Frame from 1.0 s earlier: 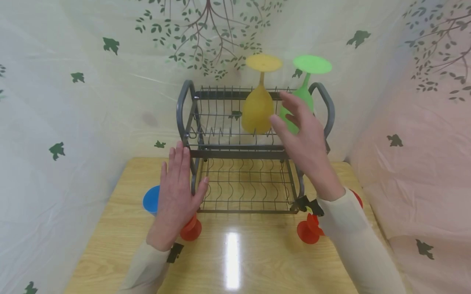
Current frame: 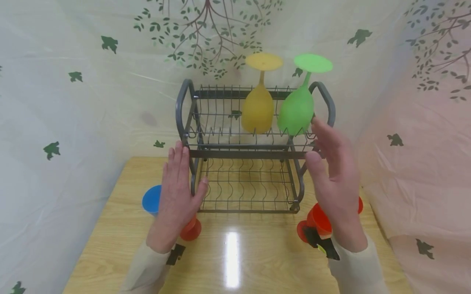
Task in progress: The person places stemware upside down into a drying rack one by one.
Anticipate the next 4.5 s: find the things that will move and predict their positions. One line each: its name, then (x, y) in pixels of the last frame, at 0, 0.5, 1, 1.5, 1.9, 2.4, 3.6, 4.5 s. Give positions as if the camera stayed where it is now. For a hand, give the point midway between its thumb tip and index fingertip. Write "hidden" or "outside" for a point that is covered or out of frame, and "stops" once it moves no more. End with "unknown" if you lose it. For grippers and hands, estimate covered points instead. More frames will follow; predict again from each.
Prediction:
red plastic wine glass: (191, 225) (191, 225) (191, 225) (191, 225) (191, 225) (191, 225) (190, 215) (204, 217)
left hand: (196, 163) (193, 169) (195, 192) (194, 207) (196, 215) (196, 220) (193, 218) (194, 215)
right hand: (312, 138) (301, 172) (287, 195) (277, 203) (266, 212) (258, 217) (259, 217) (267, 214)

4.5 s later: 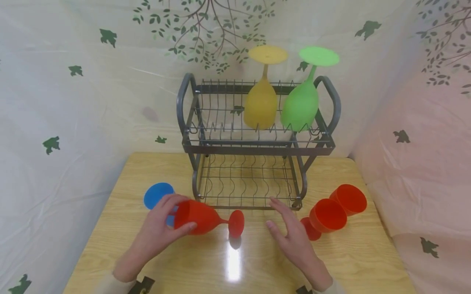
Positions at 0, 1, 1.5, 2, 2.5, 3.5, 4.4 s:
red plastic wine glass: (204, 218) (217, 209) (224, 206) (230, 208) (235, 211) (239, 209) (244, 207)
left hand: (195, 212) (195, 201) (201, 199) (208, 201) (214, 204) (219, 204) (207, 198)
right hand: (269, 212) (275, 208) (263, 213) (254, 212) (250, 211) (248, 210) (254, 209)

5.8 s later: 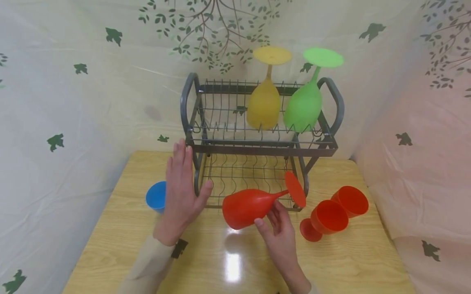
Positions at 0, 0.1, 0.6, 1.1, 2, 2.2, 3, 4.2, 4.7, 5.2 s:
red plastic wine glass: (254, 206) (254, 206) (256, 201) (260, 188) (259, 154) (260, 144) (257, 103) (229, 87) (222, 90) (218, 93)
right hand: (264, 208) (264, 208) (265, 204) (269, 191) (265, 157) (267, 146) (264, 108) (234, 88) (226, 91) (224, 92)

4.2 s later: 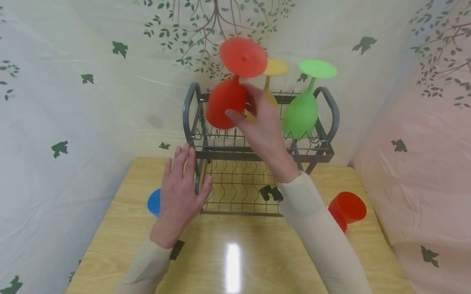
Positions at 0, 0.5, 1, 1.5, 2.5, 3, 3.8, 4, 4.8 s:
red plastic wine glass: (230, 96) (222, 99) (219, 102) (218, 104) stops
right hand: (234, 97) (227, 99) (224, 100) (223, 102) (225, 100) (226, 102) (251, 119) (259, 124) (273, 166)

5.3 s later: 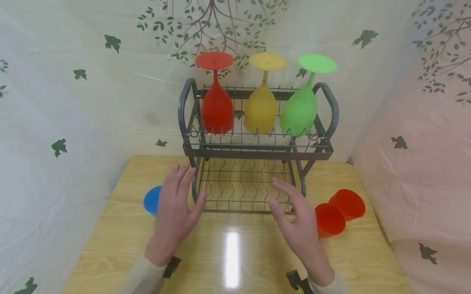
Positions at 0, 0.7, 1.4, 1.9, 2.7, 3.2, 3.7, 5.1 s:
blue plastic wine glass: (152, 201) (152, 201) (152, 201) (152, 201) (161, 207) (175, 216) (190, 214) (216, 211)
left hand: (201, 179) (197, 197) (177, 195) (176, 197) (167, 203) (166, 205) (170, 203) (195, 202)
right hand: (272, 192) (270, 212) (261, 225) (260, 224) (257, 222) (256, 221) (260, 219) (257, 217)

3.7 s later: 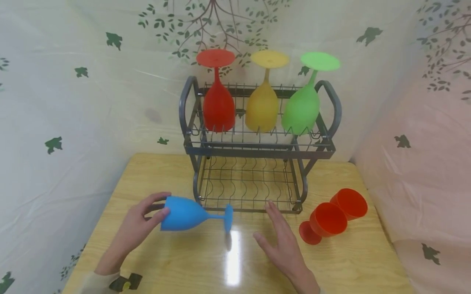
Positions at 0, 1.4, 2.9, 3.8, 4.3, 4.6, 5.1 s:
blue plastic wine glass: (190, 214) (217, 211) (237, 211) (245, 209) (249, 208) (258, 205) (271, 199)
left hand: (171, 202) (197, 201) (214, 202) (223, 207) (218, 205) (213, 204) (213, 208)
right hand: (261, 218) (258, 216) (250, 216) (255, 213) (260, 213) (269, 209) (281, 202)

